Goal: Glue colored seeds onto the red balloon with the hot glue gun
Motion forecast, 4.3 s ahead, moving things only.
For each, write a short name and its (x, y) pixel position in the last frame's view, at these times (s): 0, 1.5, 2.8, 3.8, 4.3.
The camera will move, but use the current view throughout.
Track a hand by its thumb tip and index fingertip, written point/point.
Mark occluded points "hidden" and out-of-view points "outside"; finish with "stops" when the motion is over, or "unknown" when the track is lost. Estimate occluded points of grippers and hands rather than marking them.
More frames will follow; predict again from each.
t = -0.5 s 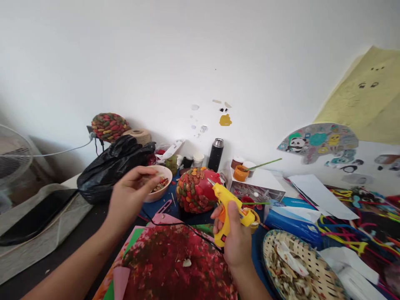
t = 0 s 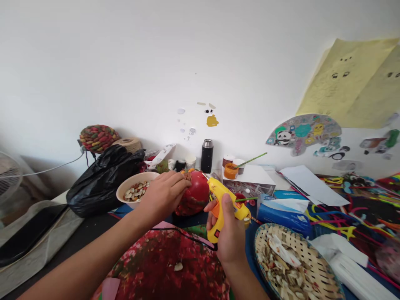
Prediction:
yellow hot glue gun: (223, 203) (213, 206) (213, 204) (202, 210) (195, 215)
red balloon partly covered with seeds: (191, 193) (192, 192) (188, 190) (182, 193) (182, 192)
left hand: (187, 185)/(190, 187) (184, 191)/(190, 188) (181, 197)/(191, 161) (171, 197)/(181, 170) (170, 198)/(181, 170)
right hand: (228, 192)/(205, 212) (215, 194)/(197, 215) (215, 196)/(197, 217) (200, 202)/(187, 225) (188, 212)/(180, 230)

